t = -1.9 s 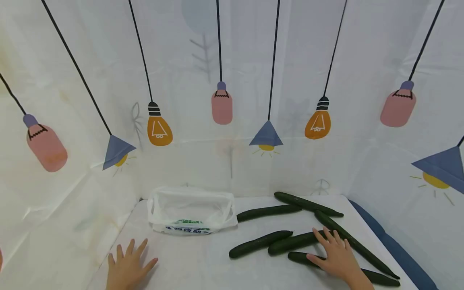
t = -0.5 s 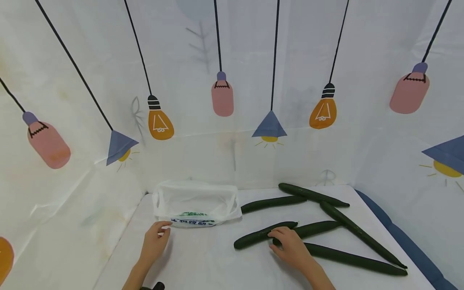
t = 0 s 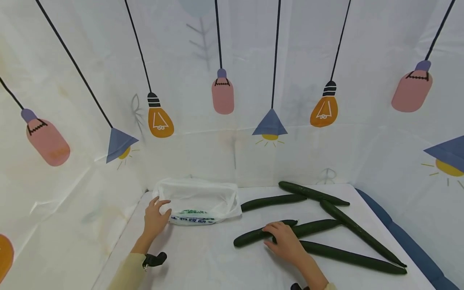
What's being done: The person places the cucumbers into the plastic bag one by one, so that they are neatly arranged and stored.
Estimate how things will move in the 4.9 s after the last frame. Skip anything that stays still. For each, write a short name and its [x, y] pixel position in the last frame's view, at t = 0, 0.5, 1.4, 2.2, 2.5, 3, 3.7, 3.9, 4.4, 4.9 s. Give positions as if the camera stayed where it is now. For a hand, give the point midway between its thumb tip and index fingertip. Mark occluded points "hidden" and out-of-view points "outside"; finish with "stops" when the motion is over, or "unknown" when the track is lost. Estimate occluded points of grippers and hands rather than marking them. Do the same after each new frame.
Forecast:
dark green cucumber: [265, 232] [265, 232] [266, 231] [261, 229] [254, 227] [241, 219] [217, 206] [209, 205] [199, 203] [198, 198]
left hand: [168, 209] [172, 204] [167, 202] [160, 214] [163, 215] [166, 218] stops
right hand: [264, 241] [264, 239] [263, 234] [255, 233] [249, 231] [236, 225] [211, 211] [203, 210] [193, 207] [191, 203]

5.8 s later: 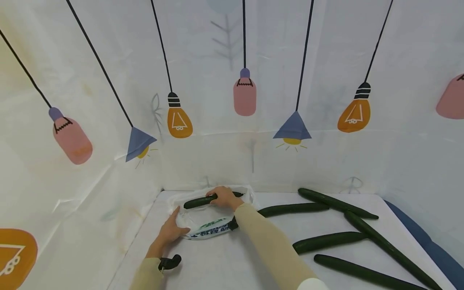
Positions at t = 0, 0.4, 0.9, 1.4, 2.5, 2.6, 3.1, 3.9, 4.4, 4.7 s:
right hand: [207, 202] [207, 203] [208, 205] [210, 204] [231, 206] [236, 206] [260, 205] [288, 206] [291, 207] [291, 211]

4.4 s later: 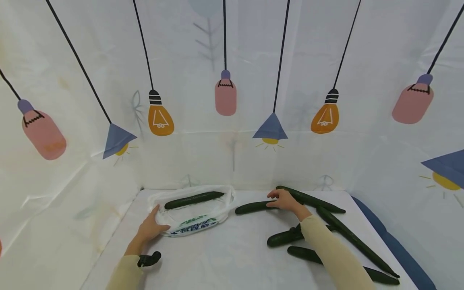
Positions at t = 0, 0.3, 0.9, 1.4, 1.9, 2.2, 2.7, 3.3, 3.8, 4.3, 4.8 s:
dark green cucumber: [270, 205] [270, 205] [270, 205] [270, 205] [269, 205] [267, 203] [258, 199] [241, 200] [224, 197] [207, 195] [197, 197]
right hand: [269, 204] [269, 207] [266, 208] [265, 208] [263, 207] [263, 206] [254, 204] [236, 205] [219, 201] [202, 200] [193, 201]

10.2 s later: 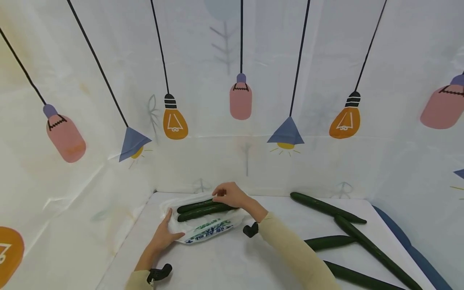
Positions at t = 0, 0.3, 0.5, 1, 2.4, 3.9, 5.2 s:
dark green cucumber: [328, 209] [328, 209] [328, 209] [328, 209] [328, 209] [314, 199] [268, 199]
right hand: [212, 200] [222, 196] [237, 196] [272, 196] [321, 200] [306, 200] [262, 202]

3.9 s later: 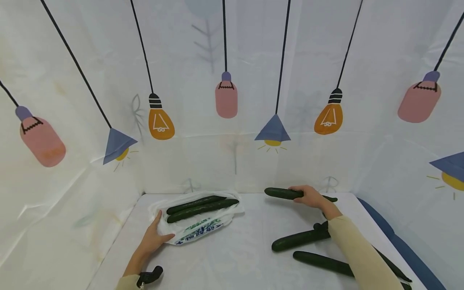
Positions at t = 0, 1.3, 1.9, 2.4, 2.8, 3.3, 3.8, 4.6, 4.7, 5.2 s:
dark green cucumber: [301, 195] [257, 197] [232, 198] [218, 202] [209, 206] [204, 208] [202, 211] stops
right hand: [293, 196] [251, 200] [227, 202] [212, 205] [204, 210] [197, 213] [195, 217] stops

